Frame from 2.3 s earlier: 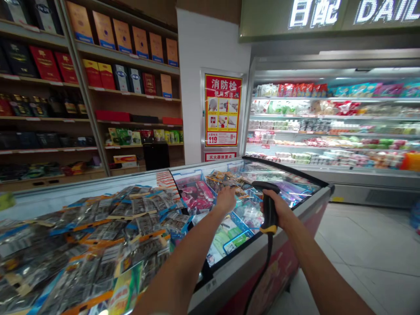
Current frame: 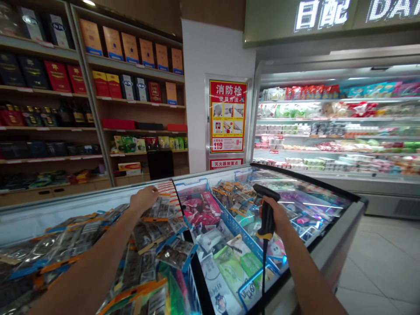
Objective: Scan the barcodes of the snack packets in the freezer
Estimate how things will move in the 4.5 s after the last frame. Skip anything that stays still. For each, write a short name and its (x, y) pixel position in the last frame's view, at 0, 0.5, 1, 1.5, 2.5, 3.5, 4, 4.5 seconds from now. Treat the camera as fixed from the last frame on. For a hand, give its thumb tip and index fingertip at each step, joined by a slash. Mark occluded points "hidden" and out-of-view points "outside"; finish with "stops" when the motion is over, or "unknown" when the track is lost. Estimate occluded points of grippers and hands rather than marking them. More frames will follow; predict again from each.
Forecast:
black and yellow barcode scanner: (267, 212) (280, 216) (268, 222) (250, 220) (247, 231) (263, 228) (271, 227) (275, 230)
clear dark snack packet: hidden hidden (226, 210) (210, 201) (209, 193) (174, 196) hidden hidden
left hand: (155, 193)/(157, 192) (242, 200)/(241, 191) (227, 208)/(225, 206) (216, 210)/(216, 202) (205, 197)/(204, 196) (170, 193)/(170, 194) (181, 193)/(182, 185) (231, 219)/(231, 204)
right hand: (263, 197)/(261, 202) (275, 198)/(272, 204) (261, 204)/(259, 212) (245, 202)/(243, 210) (237, 211)/(236, 222) (255, 208)/(255, 217) (263, 208)/(262, 216) (265, 210)/(264, 219)

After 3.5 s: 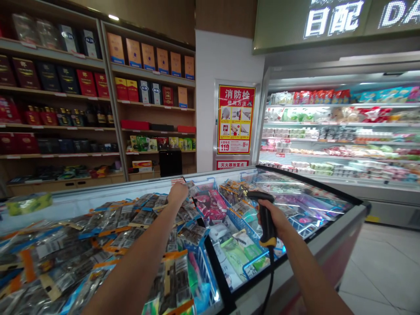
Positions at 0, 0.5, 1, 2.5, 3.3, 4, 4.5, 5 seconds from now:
black and yellow barcode scanner: (265, 218) (272, 218) (275, 221) (256, 227) (265, 219) (279, 213) (273, 207) (273, 213)
orange-edged snack packet: hidden hidden (237, 204) (209, 186) (196, 191) hidden hidden hidden
left hand: (186, 187)/(185, 187) (195, 187)/(195, 180) (237, 212)/(237, 200) (207, 177)/(210, 174) (195, 181)/(199, 180) (206, 185)/(208, 182) (240, 195)/(238, 191) (230, 190)/(232, 191)
right hand: (259, 201)/(258, 209) (265, 202)/(265, 209) (267, 204)/(266, 211) (246, 210)/(245, 218) (255, 202)/(255, 209) (273, 198)/(272, 203) (268, 194)/(266, 200) (267, 198)/(265, 203)

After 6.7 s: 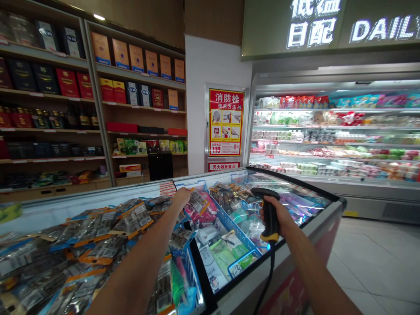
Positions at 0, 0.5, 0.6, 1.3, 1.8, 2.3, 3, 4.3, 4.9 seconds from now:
black and yellow barcode scanner: (270, 214) (288, 217) (291, 217) (299, 225) (263, 227) (254, 230) (265, 220) (277, 205) (277, 217)
orange-edged dark snack packet: (198, 202) (199, 206) (199, 206) (201, 212) (201, 212) (201, 212) (201, 212) (201, 212) hidden
blue-edged snack packet: hidden hidden hidden (260, 211) (226, 196) (217, 192) (191, 223) (183, 229) (183, 229)
clear dark snack packet: hidden hidden hidden hidden hidden hidden hidden (242, 202) (225, 208)
left hand: (189, 193)/(191, 195) (189, 193)/(187, 189) (211, 194)/(211, 190) (267, 220)/(263, 209) (226, 206)/(226, 195) (213, 204)/(214, 191) (188, 216)/(190, 214) (252, 196)/(247, 189) (229, 208)/(223, 201)
right hand: (264, 198)/(262, 205) (282, 202)/(282, 207) (284, 203)/(284, 208) (291, 206)/(290, 214) (256, 207)/(254, 215) (245, 208)/(244, 217) (258, 202)/(256, 209) (275, 193)/(269, 197) (271, 199)/(267, 205)

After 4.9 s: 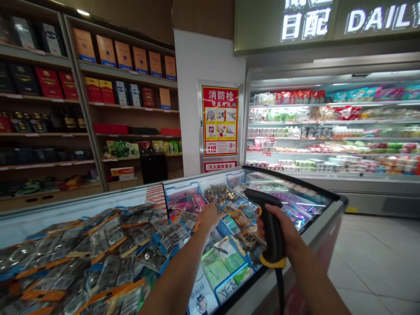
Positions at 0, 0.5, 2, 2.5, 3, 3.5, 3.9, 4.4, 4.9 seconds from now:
black and yellow barcode scanner: (271, 227) (229, 242) (242, 243) (276, 249) (269, 253) (221, 266) (220, 273) (231, 259) (254, 252)
clear dark snack packet: (217, 213) hidden (151, 215) (170, 235) (170, 235) hidden hidden hidden hidden
tan-edged snack packet: hidden hidden hidden hidden (234, 230) (196, 209) (188, 206) (178, 203) (146, 218)
right hand: (264, 205)/(259, 213) (224, 217)/(221, 228) (234, 221)/(235, 230) (269, 226)/(268, 234) (261, 228)/(260, 238) (214, 234)/(211, 246) (212, 236)/(208, 251) (221, 228)/(221, 244) (245, 226)/(244, 235)

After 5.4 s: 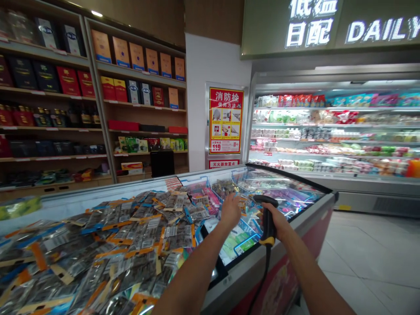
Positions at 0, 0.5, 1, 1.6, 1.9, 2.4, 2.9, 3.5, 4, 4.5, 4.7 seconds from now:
black and yellow barcode scanner: (268, 220) (268, 221) (251, 227) (251, 225) (261, 222) (288, 222) (284, 222) (246, 221) (240, 231) (259, 223) (268, 222)
orange-edged snack packet: (241, 204) (232, 205) (209, 195) (199, 190) hidden hidden hidden hidden hidden hidden hidden
clear dark snack packet: hidden hidden hidden hidden hidden (268, 218) (265, 218) (200, 195) (201, 192) (178, 193) hidden
left hand: (238, 208)/(242, 200) (238, 217)/(234, 211) (204, 196)/(205, 193) (195, 191)/(195, 187) unknown
right hand: (262, 203)/(262, 211) (262, 205)/(261, 212) (243, 206)/(241, 215) (243, 205)/(241, 214) (253, 203)/(252, 212) (280, 206)/(280, 212) (276, 205)/(275, 211) (238, 202)/(238, 210) (231, 209)/(230, 219) (252, 205)/(252, 212) (261, 205)/(260, 212)

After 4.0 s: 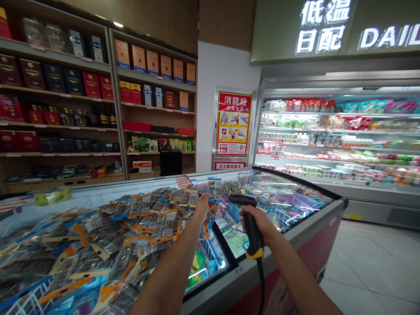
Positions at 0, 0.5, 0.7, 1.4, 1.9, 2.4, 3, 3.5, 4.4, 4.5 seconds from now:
black and yellow barcode scanner: (251, 226) (268, 221) (277, 221) (283, 222) (255, 219) (247, 221) (251, 216) (268, 215) (284, 215) (284, 217)
clear dark snack packet: (215, 190) (194, 189) hidden hidden hidden hidden hidden hidden hidden hidden
tan-edged snack packet: hidden (256, 213) (256, 213) (254, 205) (218, 190) (209, 188) (210, 188) (195, 199) (207, 210) (207, 210)
left hand: (208, 195)/(210, 195) (187, 190)/(190, 189) (203, 191)/(201, 182) (254, 213)/(251, 207) (213, 190)/(220, 189) (203, 191)/(209, 187) (204, 189)/(209, 186) (182, 180)/(183, 179) (261, 208)/(259, 204) (256, 208)/(254, 206)
right hand: (242, 206)/(241, 215) (262, 204)/(261, 211) (270, 205)/(269, 211) (275, 205)/(274, 212) (249, 199)/(247, 207) (240, 203)/(238, 211) (244, 197)/(243, 206) (262, 198)/(262, 205) (279, 201)/(278, 207) (278, 201)/(277, 208)

